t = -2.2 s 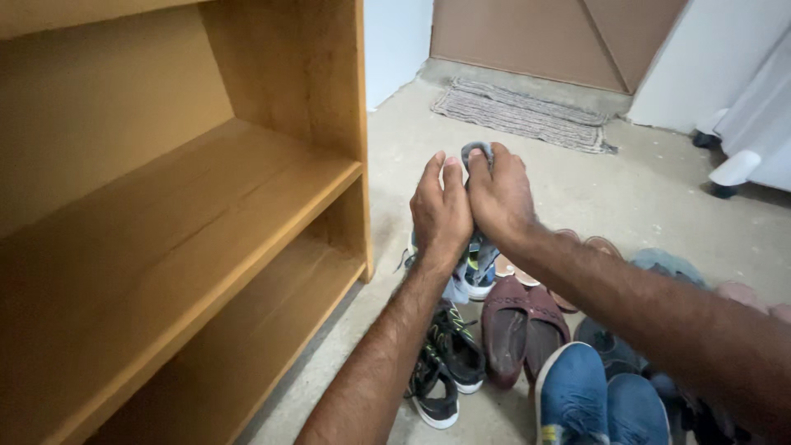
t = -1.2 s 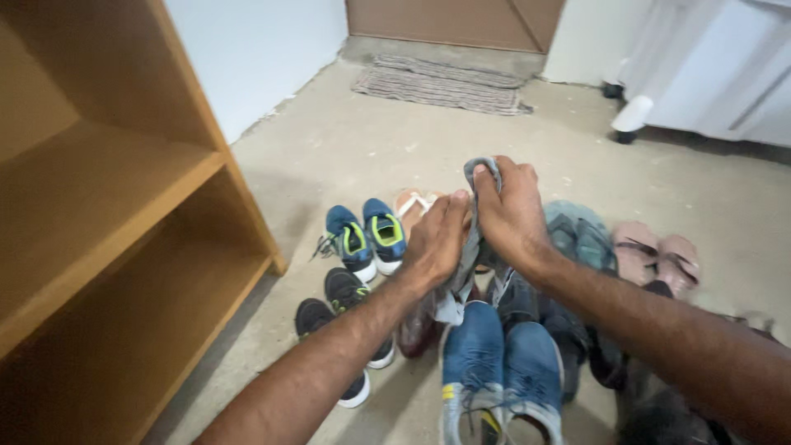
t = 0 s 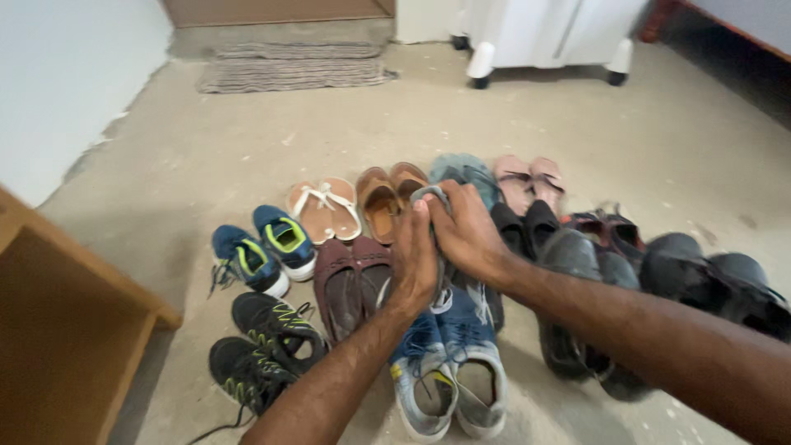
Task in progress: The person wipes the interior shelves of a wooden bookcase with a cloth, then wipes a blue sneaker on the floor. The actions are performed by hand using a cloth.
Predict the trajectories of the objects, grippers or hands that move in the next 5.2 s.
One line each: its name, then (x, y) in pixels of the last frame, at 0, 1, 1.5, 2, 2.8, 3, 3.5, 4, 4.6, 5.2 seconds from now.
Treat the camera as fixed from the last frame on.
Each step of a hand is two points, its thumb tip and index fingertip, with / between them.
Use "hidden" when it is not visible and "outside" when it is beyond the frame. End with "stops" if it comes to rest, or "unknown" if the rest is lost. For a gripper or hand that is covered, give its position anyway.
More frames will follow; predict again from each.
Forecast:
grey cloth: (435, 241) (508, 265) (497, 264) (470, 241) (556, 110) (449, 211) (484, 194) (499, 233) (484, 245) (458, 259)
blue and grey sneaker: (473, 356) (473, 356) (472, 345) (527, 252) (600, 199) (617, 186) (592, 217) (657, 203) (662, 209) (516, 253)
left hand: (416, 208)/(430, 200) (456, 280)/(459, 290) (477, 345)/(465, 362) (468, 273)/(466, 270) (466, 220)/(468, 208) (467, 224)/(470, 210) (475, 242)/(476, 230) (431, 223)/(463, 212) (425, 230)/(467, 225) (512, 339)/(515, 300)
right hand: (429, 196)/(431, 191) (500, 237)/(508, 205) (499, 237)/(508, 205) (495, 264)/(483, 225) (558, 127)/(574, 83) (460, 213)/(438, 206) (508, 217)/(480, 212) (495, 270)/(471, 251) (501, 276)/(468, 241) (433, 336)/(406, 296)

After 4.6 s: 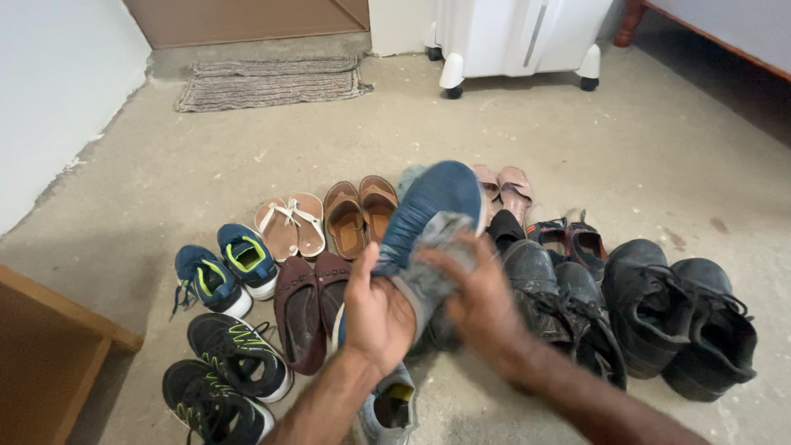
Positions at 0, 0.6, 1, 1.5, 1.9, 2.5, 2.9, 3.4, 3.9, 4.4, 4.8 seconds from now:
grey cloth: (438, 260) (407, 276) (459, 253) (492, 228) (489, 224) (495, 215) (437, 243) (450, 209) (433, 223) (476, 213) (479, 213)
blue and grey sneaker: (418, 245) (411, 276) (388, 295) (412, 288) (412, 282) (408, 281) (378, 296) (397, 284) (386, 284) (390, 290) (398, 282)
left hand: (372, 247)/(418, 240) (469, 357)/(475, 316) (470, 360)/(463, 303) (468, 356)/(454, 297) (473, 346)/(460, 300) (473, 345)/(459, 277) (464, 354)/(459, 294) (461, 341)/(442, 289) (455, 338)/(437, 283) (464, 343)/(449, 291) (467, 335)/(441, 262)
right hand: (457, 291)/(420, 256) (381, 357)/(352, 317) (405, 313)/(385, 287) (472, 238)/(460, 226) (478, 245)/(453, 233) (492, 223)/(480, 191) (394, 340)/(354, 306) (495, 241)/(473, 214) (455, 268)/(433, 239) (446, 277)/(429, 253) (491, 247)/(472, 203)

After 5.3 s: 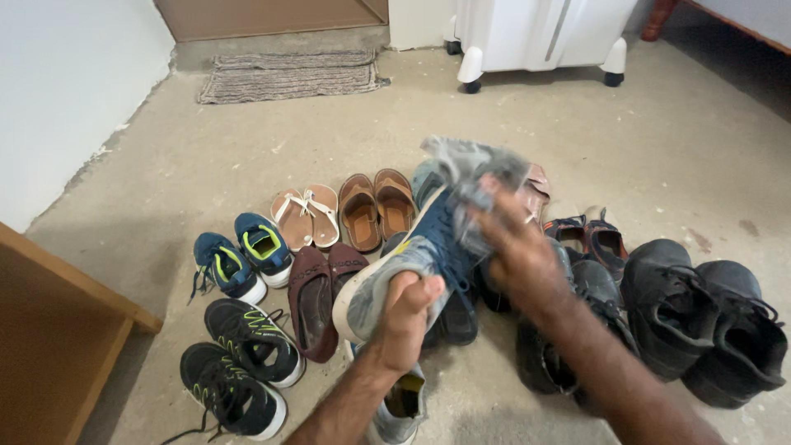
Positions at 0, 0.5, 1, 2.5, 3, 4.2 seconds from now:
grey cloth: (476, 185) (467, 225) (457, 249) (468, 226) (446, 230) (442, 240)
blue and grey sneaker: (414, 262) (419, 234) (417, 221) (415, 231) (443, 249) (435, 240)
left hand: (439, 270)/(437, 290) (405, 260)/(442, 252) (379, 243)/(419, 230) (390, 251)/(430, 221) (396, 255)/(445, 233) (437, 307)/(438, 305)
right hand: (505, 251)/(465, 210) (478, 274)/(454, 228) (450, 294)/(442, 248) (470, 254)/(455, 210) (460, 263)/(448, 226) (463, 282)/(435, 246)

